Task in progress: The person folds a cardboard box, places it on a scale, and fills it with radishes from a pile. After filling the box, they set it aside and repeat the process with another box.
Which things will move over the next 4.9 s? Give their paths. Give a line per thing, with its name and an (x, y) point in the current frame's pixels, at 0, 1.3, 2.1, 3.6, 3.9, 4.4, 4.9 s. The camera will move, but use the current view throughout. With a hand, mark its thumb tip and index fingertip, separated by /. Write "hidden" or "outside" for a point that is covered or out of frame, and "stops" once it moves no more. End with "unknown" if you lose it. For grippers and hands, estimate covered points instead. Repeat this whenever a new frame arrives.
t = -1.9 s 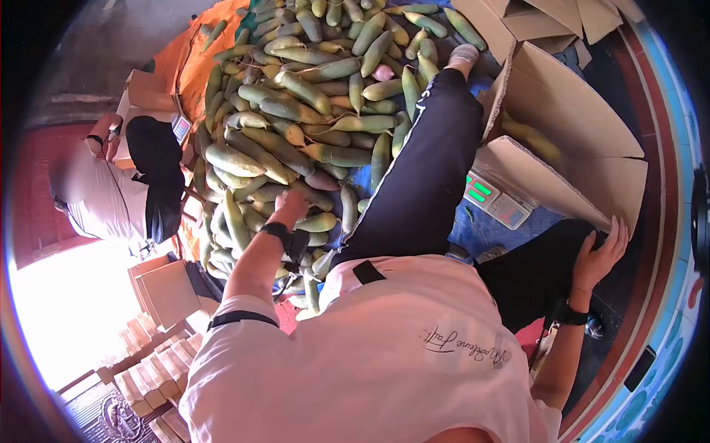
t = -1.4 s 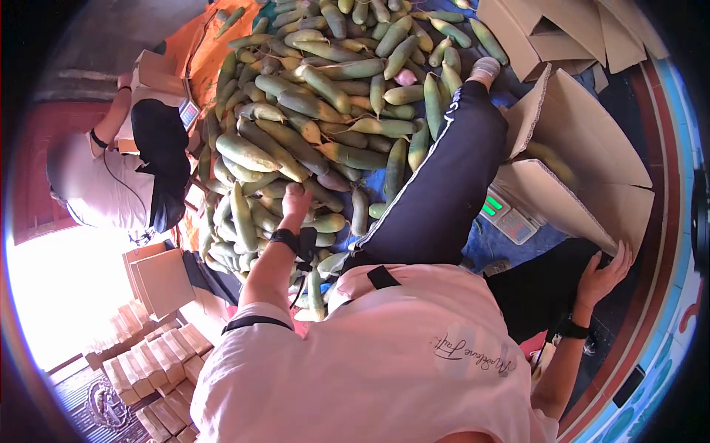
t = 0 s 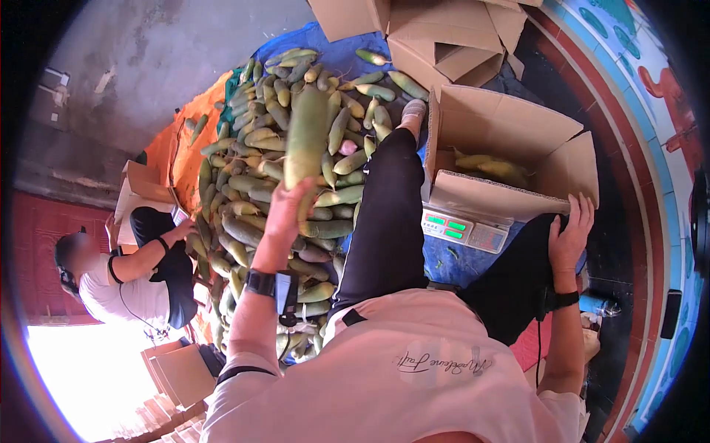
thick pale green radish: (306, 135) (496, 184) stops
long dark green radish: (357, 223) (357, 223) (357, 223) (351, 234) (332, 195) (444, 126) (505, 155)
left hand: (307, 177)/(308, 176) (342, 132)/(344, 130) (297, 256)/(293, 258) (346, 266)/(347, 259) (329, 229)/(324, 221) (415, 146)/(419, 104) (488, 141)/(493, 118)

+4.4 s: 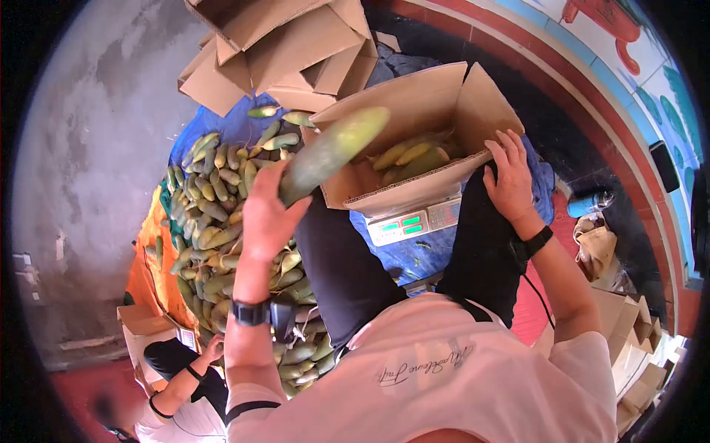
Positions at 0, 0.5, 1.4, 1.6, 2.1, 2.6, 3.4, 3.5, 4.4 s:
long dark green radish: (333, 153) (411, 136) stops
green radish with long root: (301, 286) (301, 286) (301, 286) (301, 286) (302, 286) (307, 285) (318, 292) (321, 293) hidden
left hand: (303, 199)/(284, 161) (370, 147)/(362, 123) (302, 308)/(301, 307) (300, 308)/(291, 304) (294, 301)/(285, 294) (289, 301)/(282, 294) (313, 314)/(302, 310) (320, 315)/(306, 310) (317, 305)/(309, 306)

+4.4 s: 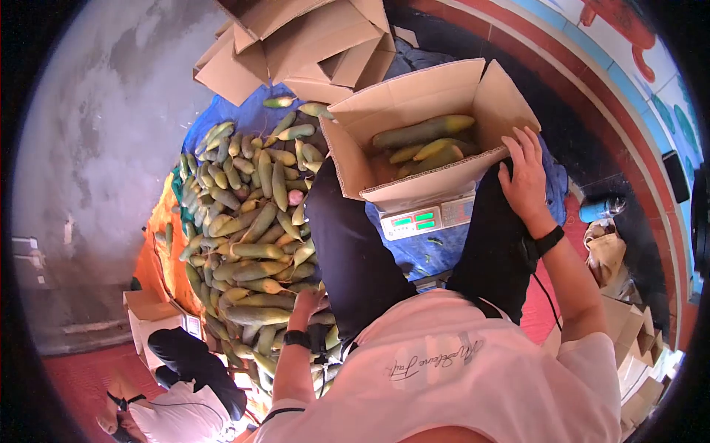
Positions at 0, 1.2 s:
left hand: (326, 297)/(318, 297) (387, 141)/(368, 153)

